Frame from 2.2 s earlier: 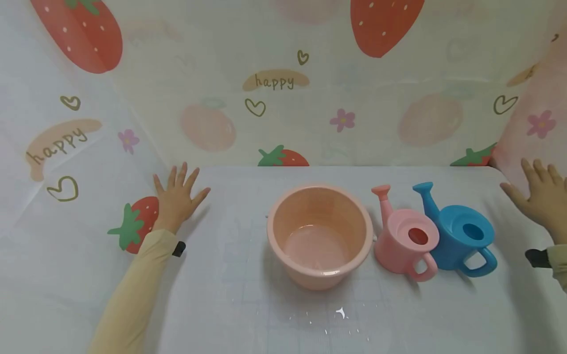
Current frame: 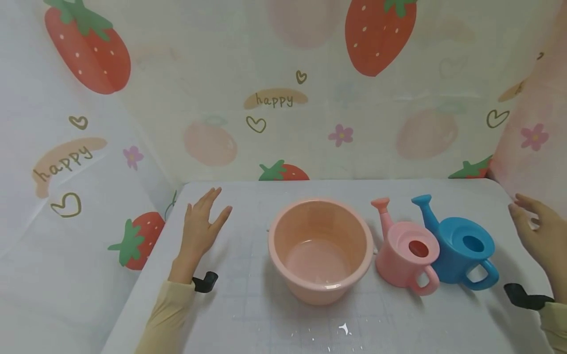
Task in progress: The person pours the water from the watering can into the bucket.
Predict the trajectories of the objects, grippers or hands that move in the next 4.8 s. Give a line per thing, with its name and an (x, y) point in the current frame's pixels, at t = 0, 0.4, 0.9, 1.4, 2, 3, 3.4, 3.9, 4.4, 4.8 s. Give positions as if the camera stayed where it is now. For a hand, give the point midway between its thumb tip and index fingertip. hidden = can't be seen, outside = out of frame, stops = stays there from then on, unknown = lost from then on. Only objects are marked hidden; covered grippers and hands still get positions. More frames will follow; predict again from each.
left hand: (226, 198) (231, 199) (241, 202) (253, 207) (264, 211) (280, 221) (282, 223) (282, 224) unknown
right hand: (496, 198) (491, 203) (486, 209) (474, 218) (459, 227) (441, 244) (429, 253) (419, 260) (412, 263) (410, 264)

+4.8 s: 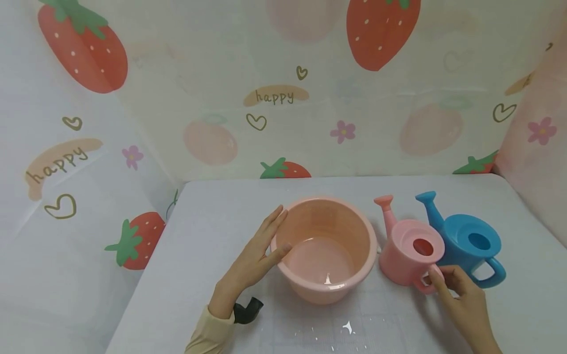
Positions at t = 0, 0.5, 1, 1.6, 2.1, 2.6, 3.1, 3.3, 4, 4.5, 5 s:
pink watering can: (412, 253) (412, 252) (413, 253) (415, 252) (417, 257) (426, 256) (436, 248) (439, 244) (434, 246) (431, 251) (430, 260)
right hand: (415, 263) (412, 261) (414, 262) (420, 261) (429, 262) (443, 263) (458, 255) (462, 251) (462, 249) (457, 250) (457, 254)

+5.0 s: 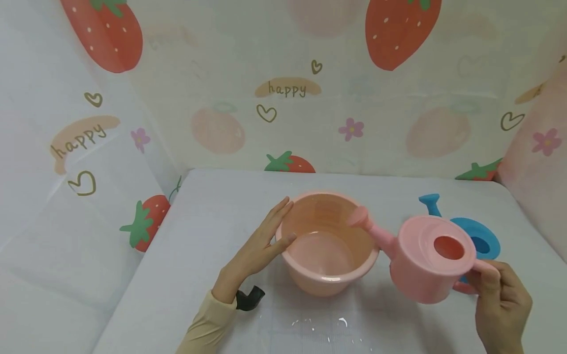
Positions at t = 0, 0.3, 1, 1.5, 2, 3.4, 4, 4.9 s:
right hand: (458, 254) (459, 253) (463, 248) (462, 244) (461, 244) (449, 241) (449, 241) (446, 237)

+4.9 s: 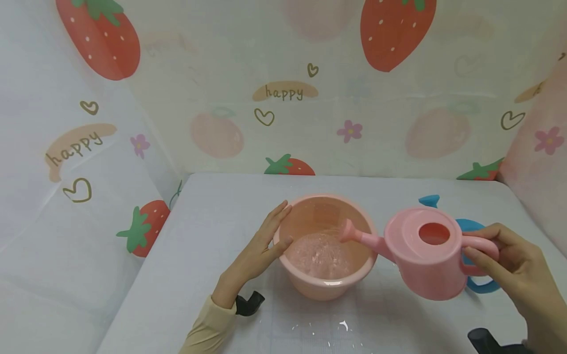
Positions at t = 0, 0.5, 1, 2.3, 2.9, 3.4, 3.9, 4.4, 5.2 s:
right hand: (446, 239) (445, 238) (445, 237) (445, 234) (441, 231) stops

